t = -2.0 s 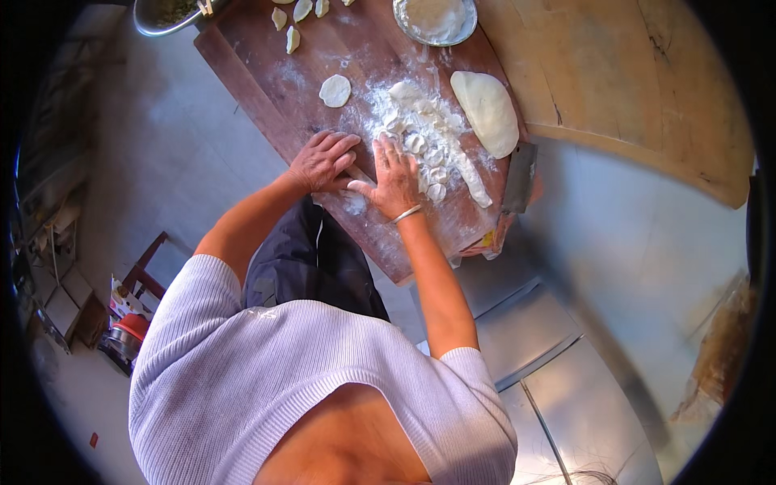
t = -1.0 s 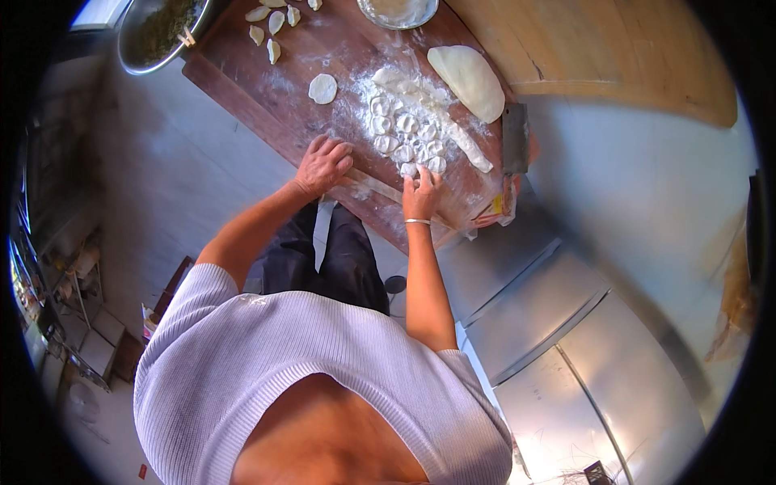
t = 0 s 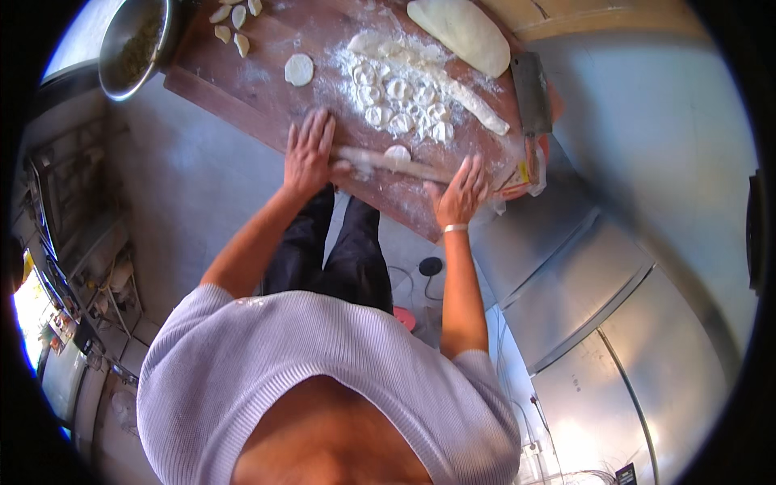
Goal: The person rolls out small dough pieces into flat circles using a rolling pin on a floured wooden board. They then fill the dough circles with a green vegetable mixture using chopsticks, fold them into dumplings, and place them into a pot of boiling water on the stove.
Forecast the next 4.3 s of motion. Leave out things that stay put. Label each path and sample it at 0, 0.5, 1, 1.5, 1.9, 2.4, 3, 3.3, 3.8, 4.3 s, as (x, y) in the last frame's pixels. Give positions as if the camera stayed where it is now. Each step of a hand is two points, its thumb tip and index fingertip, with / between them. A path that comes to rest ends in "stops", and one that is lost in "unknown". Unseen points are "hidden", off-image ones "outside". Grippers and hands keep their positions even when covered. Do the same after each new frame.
wooden rolling pin: (388, 162) (399, 144) (389, 174) (376, 183) (391, 171) (385, 181) (372, 197) (363, 189) (373, 173) (385, 160)
small dough piece: (398, 155) (402, 154) (402, 161) (403, 169) (405, 164) (405, 168) (382, 162) (280, 76) stops
small dough piece: hidden hidden hidden hidden hidden (379, 114) (379, 114) (383, 114) (399, 157) (398, 161)
left hand: (348, 163)/(331, 117) (366, 125)/(336, 81) (346, 168)/(336, 131) (338, 184)/(334, 167) (358, 179)/(340, 139) (346, 182)/(350, 162) (344, 193)/(344, 186) (338, 188)/(337, 180) (331, 170)/(333, 157) (351, 159)/(321, 116)
right hand: (424, 180)/(471, 157) (439, 152)/(490, 135) (420, 198)/(463, 170) (400, 209)/(430, 175) (432, 179)/(471, 154) (436, 178)/(452, 165) (387, 157)/(395, 154) (382, 117)/(392, 103) (427, 173)/(449, 155) (436, 166)/(472, 148)

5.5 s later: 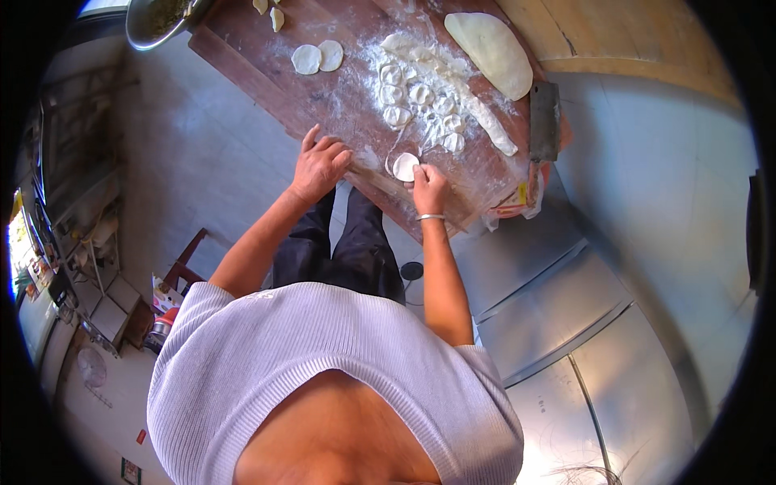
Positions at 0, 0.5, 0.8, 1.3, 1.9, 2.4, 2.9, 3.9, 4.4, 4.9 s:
wooden rolling pin: (378, 179) (393, 164) (406, 153) (386, 170) (363, 189) (358, 182) (387, 143) (367, 174) (394, 165) (390, 165)
small dough piece: (406, 167) (406, 167) (407, 162) (406, 170) (361, 126) (333, 97) stops
small dough piece: hidden hidden hidden hidden hidden (379, 155) (391, 150) (396, 162) (400, 171) (400, 167)
left hand: (345, 162)/(347, 156) (367, 154)/(353, 114) (377, 135)/(358, 92) (349, 159)/(353, 146) (335, 180)/(335, 174) (333, 172)/(334, 166) (360, 138)/(338, 97) (344, 170)/(346, 159) (365, 158)/(353, 116) (366, 159)/(351, 114)
right hand: (411, 167)/(411, 172) (448, 179)/(471, 170) (457, 161)/(485, 152) (399, 184)/(404, 164) (386, 128)/(382, 123) (396, 180)/(407, 155) (441, 145)/(483, 134) (404, 160)/(403, 161) (452, 166)/(477, 155) (443, 173)/(471, 161)

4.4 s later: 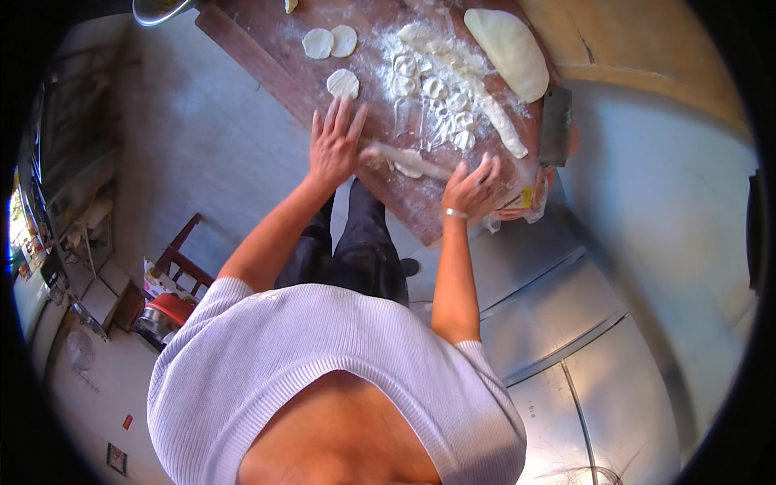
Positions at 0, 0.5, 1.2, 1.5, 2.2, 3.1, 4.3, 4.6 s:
wooden rolling pin: (400, 159) (396, 159) (372, 167) (357, 184) (379, 179) (307, 138) (309, 122) (301, 118)
small dough piece: (343, 84) (343, 84) (343, 84) (343, 84) (343, 84) (341, 83) (331, 116) (331, 110)
left hand: (371, 150)/(362, 106) (372, 151)/(360, 103) (339, 162)/(342, 149) (329, 178)/(328, 166) (349, 172)/(357, 158) (293, 133)/(296, 127) (284, 124)/(285, 90) (275, 111)/(275, 100)
right hand: (459, 164)/(485, 154) (449, 171)/(479, 160) (387, 185)/(403, 161) (404, 202)/(439, 182) (430, 187)/(442, 181) (326, 124)/(340, 89) (344, 163)/(384, 141) (318, 142)/(339, 110)

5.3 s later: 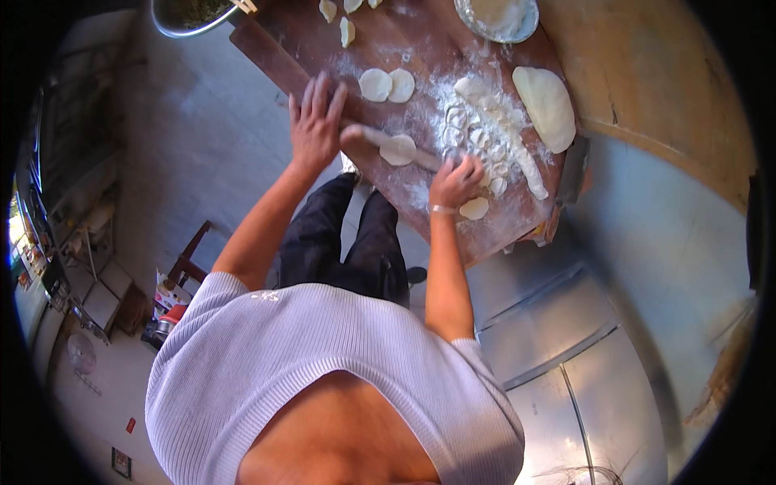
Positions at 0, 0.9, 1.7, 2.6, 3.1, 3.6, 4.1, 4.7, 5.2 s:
wooden rolling pin: (388, 143) (382, 190) (405, 224) (410, 218) (427, 214) (437, 197) (433, 225) (446, 199) (421, 230)
small dough piece: (398, 149) (392, 156) (377, 128) stops
left hand: (357, 134)/(340, 93) (332, 179)/(330, 174) (374, 211)/(375, 205) (383, 209)/(383, 203) (403, 218)/(389, 178) (412, 206)/(387, 165) (406, 240)/(391, 200) (414, 190)/(398, 149) (387, 219)/(389, 215)
right hand: (447, 161)/(461, 157) (406, 143)/(409, 142) (433, 154)/(448, 146) (422, 221)/(461, 200) (459, 230)/(497, 208) (471, 205)/(511, 182) (469, 227)/(505, 205) (479, 205)/(516, 187) (452, 209)/(457, 208)

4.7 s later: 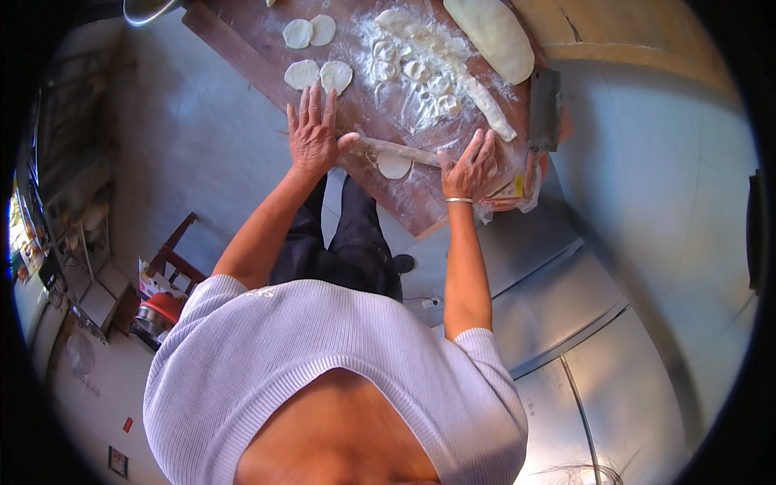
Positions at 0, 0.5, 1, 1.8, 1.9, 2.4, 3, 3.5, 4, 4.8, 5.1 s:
wooden rolling pin: (393, 150) (369, 188) (363, 187) (363, 177) (365, 178) (399, 133) (381, 166) (384, 157) (383, 164) (384, 149) (377, 183)
small dough piece: (394, 162) (395, 172) (359, 137) (328, 54) stops
left hand: (357, 144)/(334, 99) (331, 178)/(332, 173) (329, 178)/(329, 172) (331, 164)/(332, 158) (332, 166)/(332, 159) (371, 131)/(357, 84) (346, 157)/(347, 132) (346, 159)/(338, 126) (352, 185)/(333, 141) (352, 143)/(332, 106) (332, 179)/(334, 166)
right hand: (434, 156)/(478, 135) (408, 168)/(415, 166) (374, 128)/(378, 124) (397, 159)/(400, 153) (398, 164)/(404, 156) (440, 143)/(471, 125) (408, 180)/(432, 154) (416, 162)/(447, 137) (417, 169)/(454, 136) (418, 155)/(456, 131) (412, 175)/(423, 169)

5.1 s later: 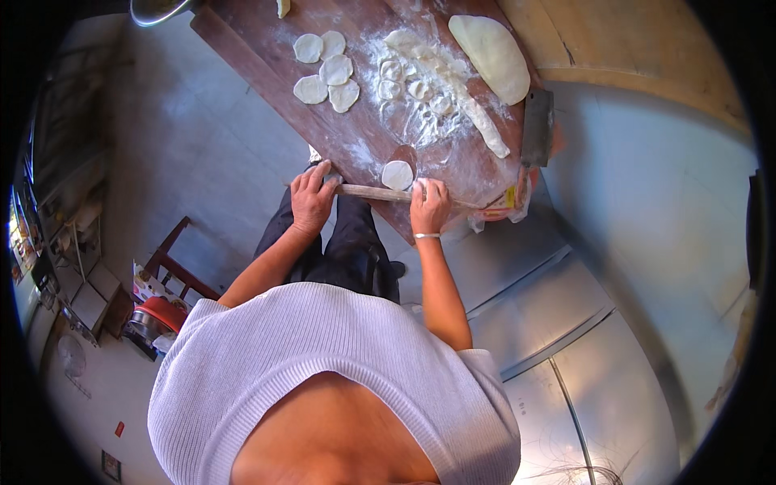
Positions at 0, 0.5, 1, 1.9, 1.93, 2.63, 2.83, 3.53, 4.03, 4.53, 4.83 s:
wooden rolling pin: (377, 193) (364, 193) (353, 185) (364, 190) (365, 189) (361, 186) (359, 186) (372, 187) (372, 172) (383, 144) (372, 174)
small dough piece: (396, 176) (361, 154) (332, 86) stops
small dough piece: hidden hidden hidden hidden hidden (408, 104) (402, 129) (394, 132) (388, 158) (388, 154) (386, 160)
left hand: (334, 189)/(336, 176) (332, 188)/(329, 180) (320, 180)/(316, 172) (330, 185)/(328, 178) (330, 185)/(327, 178) (326, 186)/(322, 180) (325, 186)/(321, 178) (337, 188)/(335, 179) (325, 166)/(323, 146) (342, 136)/(313, 97) (321, 168)/(321, 145)
right hand: (410, 186)/(421, 180) (374, 141)/(381, 139) (403, 111)/(408, 104) (396, 94)/(399, 86) (400, 94)/(404, 87) (406, 100)/(407, 98) (399, 130)/(402, 127) (364, 174)/(392, 131) (400, 191)/(440, 162) (414, 162)/(459, 135) (396, 202)/(431, 169)

